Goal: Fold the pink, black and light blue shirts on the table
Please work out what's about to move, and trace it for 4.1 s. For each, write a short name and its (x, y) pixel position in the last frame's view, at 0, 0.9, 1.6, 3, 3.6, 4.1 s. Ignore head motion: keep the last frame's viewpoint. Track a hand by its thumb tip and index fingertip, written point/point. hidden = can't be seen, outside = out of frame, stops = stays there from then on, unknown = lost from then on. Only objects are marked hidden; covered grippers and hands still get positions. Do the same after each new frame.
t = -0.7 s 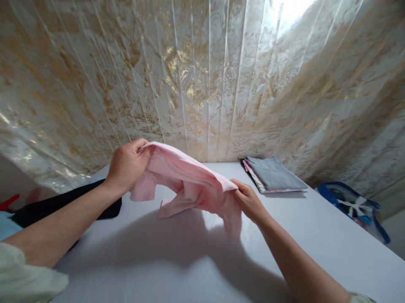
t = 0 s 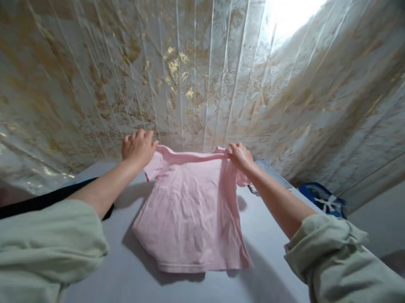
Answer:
pink t-shirt: (193, 210) (184, 226) (183, 226) (177, 220) (176, 219) (183, 212)
right hand: (228, 147)/(229, 148) (206, 231)/(198, 224) (202, 185)/(199, 185) (176, 170)/(175, 161) (193, 179)/(192, 174) (206, 170)/(207, 171)

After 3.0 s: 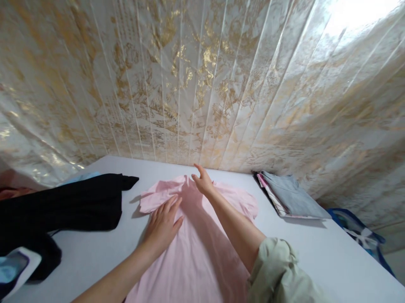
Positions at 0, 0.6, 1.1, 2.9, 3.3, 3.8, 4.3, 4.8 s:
pink t-shirt: (193, 240) (191, 236) (197, 226) (186, 232) (190, 230) (190, 228) (188, 223) (188, 222)
left hand: (179, 216)/(181, 200) (171, 206)/(170, 201) (185, 176)/(185, 177) unknown
right hand: (194, 175)/(193, 165) (212, 188)/(210, 182) (226, 178)/(225, 179) (174, 187)/(178, 177) (177, 185)/(180, 176) (188, 179)/(188, 173) (190, 172)/(189, 173) (192, 173)/(193, 168)

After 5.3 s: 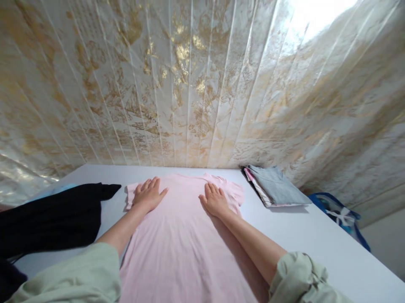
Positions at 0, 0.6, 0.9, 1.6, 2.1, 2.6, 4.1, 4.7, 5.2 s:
pink t-shirt: (182, 229) (190, 231) (194, 224) (193, 223) (193, 223) (192, 222) (200, 226) stops
left hand: (166, 188)/(160, 179) (191, 192)/(190, 185) (215, 186)/(217, 184) (221, 189)/(216, 180) (221, 190)/(216, 181) (230, 201)/(225, 191) (243, 209)/(234, 199) (231, 203)/(231, 204) (239, 204)/(239, 212)
right hand: (201, 195)/(205, 184) (246, 196)/(244, 192) (243, 191)/(243, 193) (239, 194)/(240, 191) (243, 193)/(239, 189) (245, 192)/(245, 190) (244, 203)/(250, 204) (243, 203)/(245, 205) (244, 199)/(248, 206)

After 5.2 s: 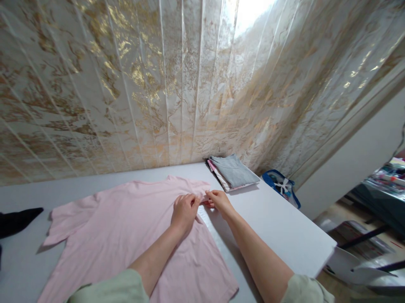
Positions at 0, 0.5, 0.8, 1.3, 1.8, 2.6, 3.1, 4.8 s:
pink t-shirt: (144, 234) (140, 238) (134, 241) (128, 263) (128, 263) (128, 263) (128, 263) (133, 253)
left hand: (199, 198)/(199, 205) (194, 231)/(195, 215) (196, 272)/(204, 241) (111, 215)/(100, 204) (131, 201)/(131, 190) (126, 213)/(123, 201) (130, 264)/(131, 236) (70, 205)/(70, 207)
right hand: (204, 192)/(208, 198) (195, 190)/(193, 187) (191, 189)/(191, 180) (172, 206)/(175, 193) (158, 200)/(162, 188) (172, 187)/(175, 178) (166, 258)/(165, 229) (78, 242)/(88, 217)

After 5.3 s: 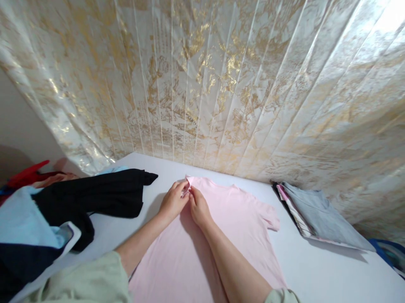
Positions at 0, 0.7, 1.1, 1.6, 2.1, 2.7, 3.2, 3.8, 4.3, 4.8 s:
pink t-shirt: (209, 236) (208, 235) (205, 234) (205, 232) (206, 233) (204, 235) (204, 235) (212, 232) (217, 227) (215, 231)
left hand: (186, 193)/(189, 185) (179, 197)/(183, 190) (178, 197)/(179, 188) (178, 198)/(182, 191) (180, 195)/(184, 192) (191, 204)/(190, 192) (192, 206)/(192, 193) (229, 208)/(228, 198) (262, 222)/(258, 208) (261, 221)/(260, 210)
right hand: (191, 195)/(188, 187) (194, 191)/(193, 186) (190, 177)/(190, 174) (188, 178)/(187, 175) (191, 188)/(186, 186) (194, 204)/(192, 191) (220, 217)/(220, 202) (278, 212)/(280, 211) (277, 216)/(281, 218) (271, 214)/(273, 214)

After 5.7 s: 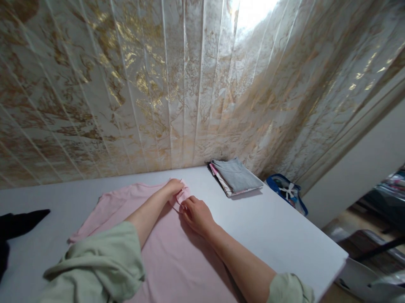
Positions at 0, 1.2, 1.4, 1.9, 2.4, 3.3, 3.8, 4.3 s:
pink t-shirt: (155, 240) (158, 237) (157, 237) (157, 239) (155, 238) (167, 235) (171, 235) (167, 235)
left hand: (188, 181)/(186, 183) (190, 184)/(187, 185) (190, 184)/(188, 189) (189, 183)/(188, 187) (185, 189)/(189, 180) (197, 188)/(200, 183) stops
right hand: (185, 209)/(183, 209) (190, 205)/(191, 210) (189, 203)/(186, 199) (199, 196)/(201, 206) (202, 209)/(198, 209) (207, 200)/(211, 203) (205, 201)/(208, 192) (205, 200)/(208, 189)

